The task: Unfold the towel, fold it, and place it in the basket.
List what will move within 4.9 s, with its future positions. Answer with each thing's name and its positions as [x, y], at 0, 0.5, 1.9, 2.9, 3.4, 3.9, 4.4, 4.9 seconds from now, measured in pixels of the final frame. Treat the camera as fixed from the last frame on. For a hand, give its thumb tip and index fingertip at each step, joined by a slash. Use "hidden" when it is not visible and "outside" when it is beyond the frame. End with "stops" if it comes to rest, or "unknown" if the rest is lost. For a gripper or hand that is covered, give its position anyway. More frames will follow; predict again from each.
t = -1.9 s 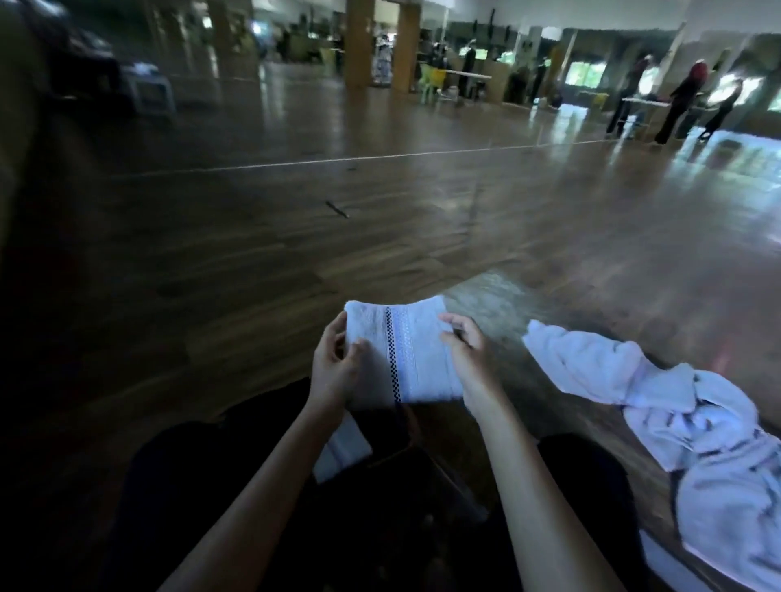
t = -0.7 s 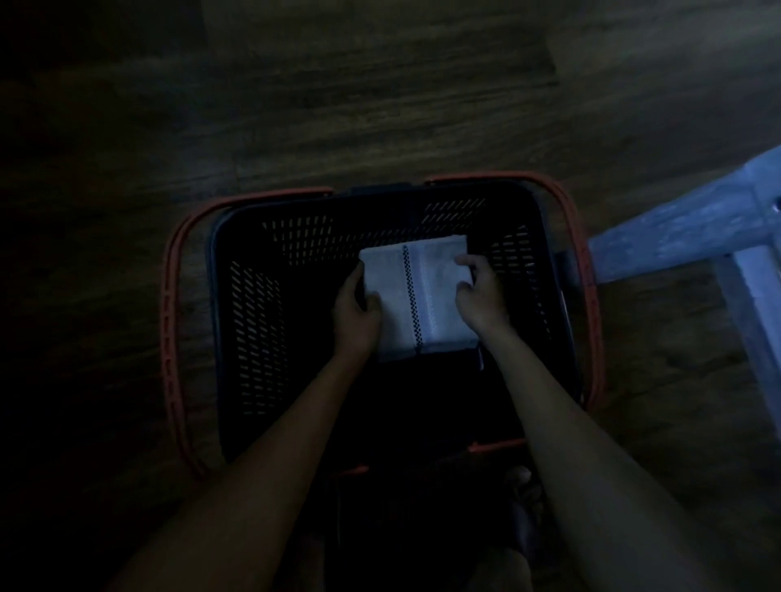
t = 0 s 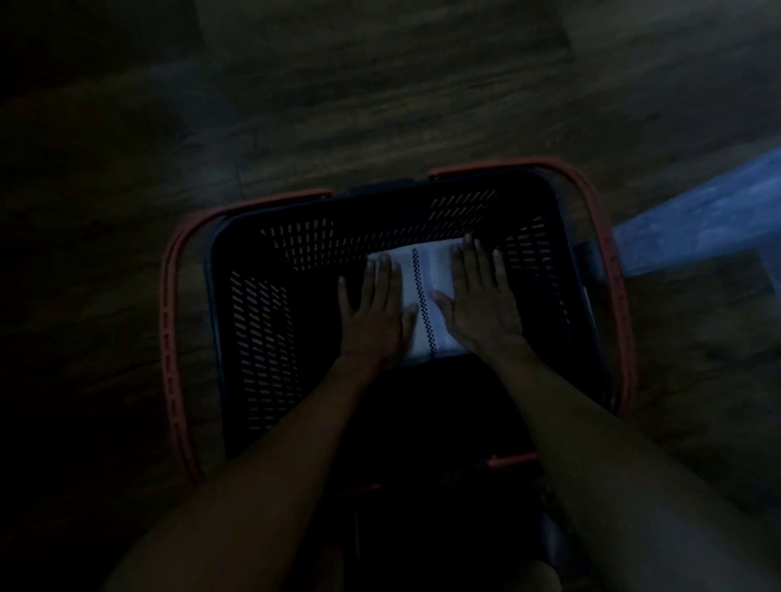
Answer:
white towel with checkered stripe: [423, 300] [431, 323] [431, 323] hidden hidden hidden hidden hidden
left hand: [413, 303]/[391, 265] [370, 255]/[346, 229] unknown
right hand: [434, 291]/[463, 258] [475, 247]/[500, 194] unknown

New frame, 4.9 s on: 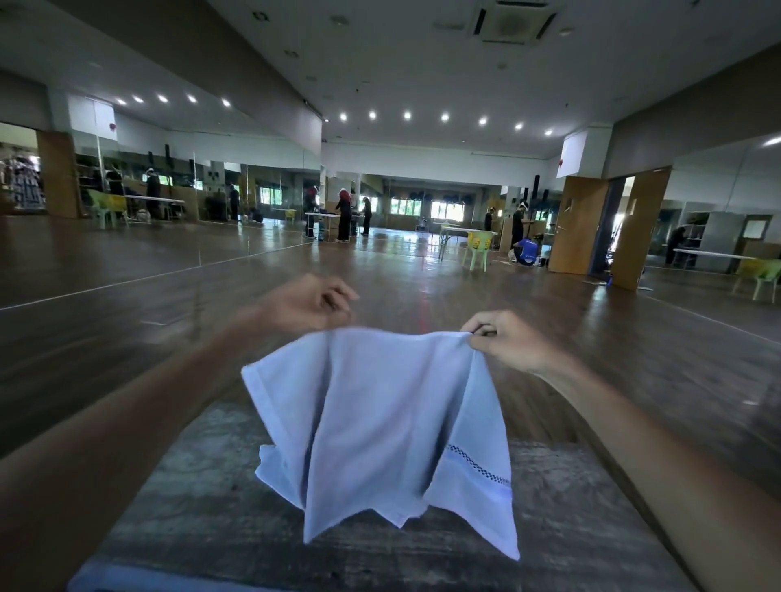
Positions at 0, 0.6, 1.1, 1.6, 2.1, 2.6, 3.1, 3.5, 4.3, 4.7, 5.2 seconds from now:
white towel with checkered stripe: [390, 421] [415, 475] [411, 416] [428, 466] [416, 442] [419, 440] [407, 414] [431, 385] [444, 424] [444, 505] [443, 521]
left hand: [349, 317]/[357, 307] [422, 366]/[417, 367] [361, 310]/[357, 308] [428, 347]/[423, 348] [432, 324]/[421, 335] [426, 294]/[417, 309] [322, 246]/[318, 259] [322, 217]/[325, 222] [359, 272]/[364, 270] [366, 513]/[372, 516] [353, 531]/[359, 524]
right hand: [461, 343]/[455, 345] [433, 352]/[422, 350] [480, 359]/[480, 359] [439, 350]/[444, 346] [447, 335]/[451, 329] [435, 347]/[441, 346] [528, 323]/[521, 323] [556, 240]/[548, 244] [540, 271]/[524, 275] [530, 521]/[524, 522] [536, 569]/[530, 574]

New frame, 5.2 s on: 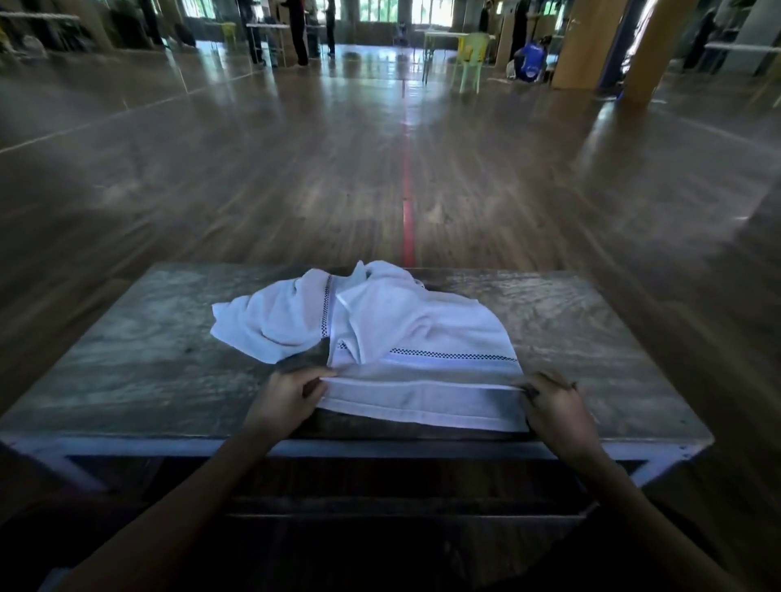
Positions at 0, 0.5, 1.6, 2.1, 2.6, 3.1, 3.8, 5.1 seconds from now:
white towel with checkered stripe: [425, 360] [422, 362] [422, 223] [452, 221] [434, 363] [430, 399] [429, 381] [425, 401]
left hand: [324, 382]/[332, 373] [317, 403]/[326, 393] [241, 42]/[222, 73] outside/[215, 33] [321, 265]/[321, 266] [327, 410]/[330, 403] [331, 392]/[336, 382] [310, 421]/[315, 413]
right hand: [523, 397]/[516, 400] [518, 435]/[511, 421] [645, 87]/[617, 93] outside/[749, 30] [564, 261]/[559, 265] [539, 421]/[534, 417] [541, 394]/[531, 388] [553, 409]/[546, 398]

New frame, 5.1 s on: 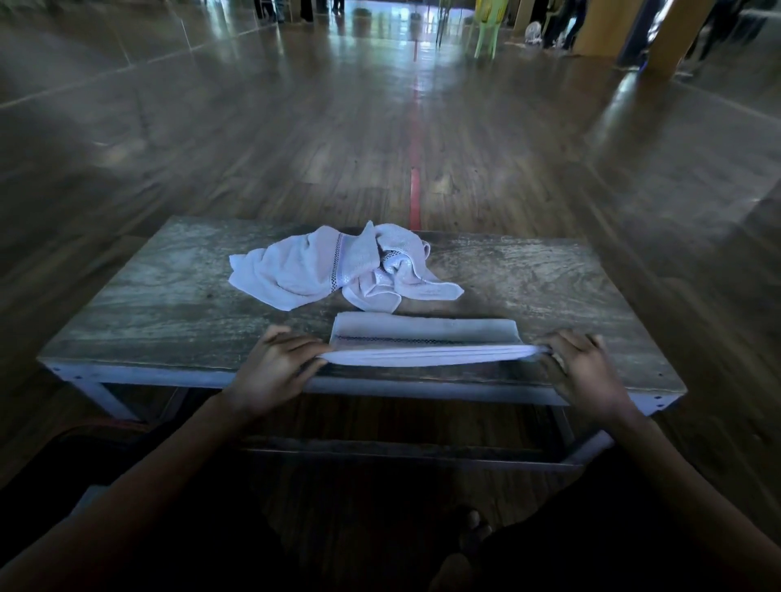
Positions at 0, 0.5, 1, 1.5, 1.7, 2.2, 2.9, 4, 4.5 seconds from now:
white towel with checkered stripe: [427, 342] [429, 361] [426, 356] [423, 356] [423, 351] [424, 350] [424, 350] [394, 343] [385, 357]
left hand: [324, 356]/[328, 350] [330, 319]/[340, 315] [342, 312]/[340, 318] [401, 351]/[392, 330] [404, 347]/[389, 321] [395, 336]/[360, 318] [528, 392]/[511, 370] [376, 337]/[375, 344] [321, 376]/[323, 378]
right hand: [542, 354]/[537, 345] [529, 325]/[524, 327] [507, 324]/[507, 333] [429, 353]/[440, 333] [427, 344]/[442, 317] [463, 338]/[481, 309] [512, 319]/[506, 307] [417, 276]/[408, 270] [346, 306]/[346, 308]

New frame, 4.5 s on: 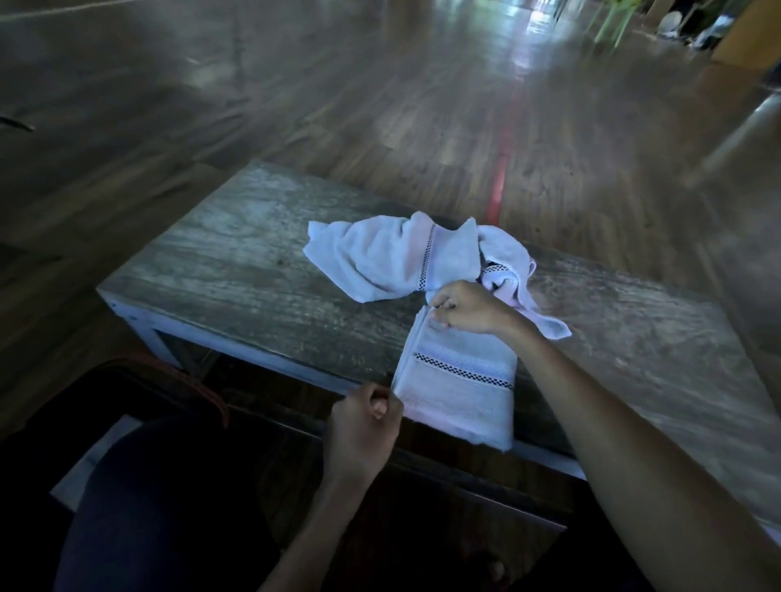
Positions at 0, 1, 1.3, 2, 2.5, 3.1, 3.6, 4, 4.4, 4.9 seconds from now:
white towel with checkered stripe: [456, 381] [500, 405] [545, 423] [545, 420] [545, 420] [537, 397] [538, 386] stops
left hand: [394, 398]/[396, 402] [462, 348]/[457, 340] [510, 361]/[506, 352] [509, 353]/[514, 358] [511, 360]/[516, 361] [531, 384]/[511, 358] [505, 425]/[505, 421] [528, 436]/[523, 416] [541, 434]/[527, 431] [539, 434]/[518, 420]
right hand: [433, 316]/[432, 319] [555, 362]/[574, 377] [608, 387]/[612, 402] [604, 378]/[612, 377] [591, 377]/[587, 376] [560, 393]/[579, 357] [530, 381]/[545, 339] [533, 379]/[544, 339] [539, 375]/[546, 339] [539, 367]/[549, 337]

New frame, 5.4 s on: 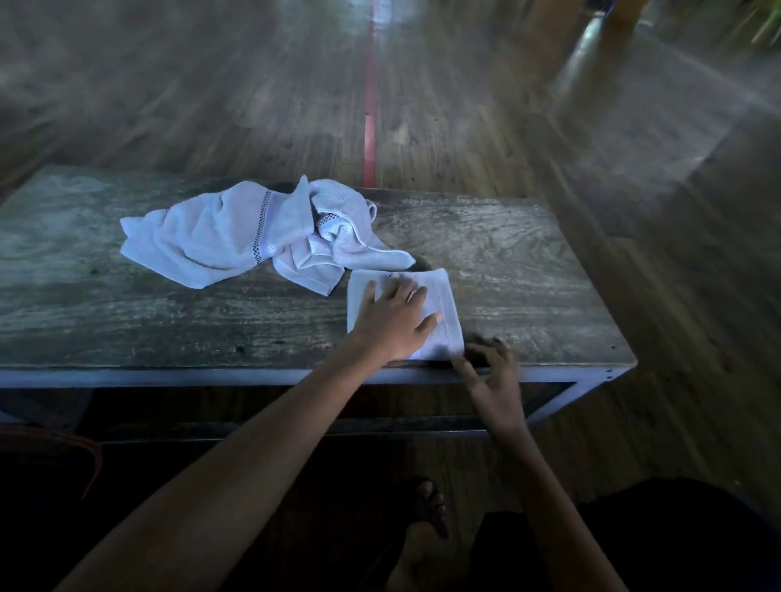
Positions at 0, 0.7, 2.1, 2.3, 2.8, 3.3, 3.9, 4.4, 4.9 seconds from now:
white towel with checkered stripe: [405, 315] [403, 314] [402, 315] [401, 322] [315, 320] outside outside outside outside
left hand: [435, 313]/[421, 284] [433, 318]/[422, 283] [369, 306]/[347, 277] [367, 309]/[351, 279] [266, 321]/[251, 287] outside outside outside outside
right hand: [449, 350]/[456, 349] [436, 345]/[450, 348] [439, 309]/[449, 321] [433, 311]/[438, 324] [366, 295]/[350, 275] [42, 345]/[7, 315] outside outside outside

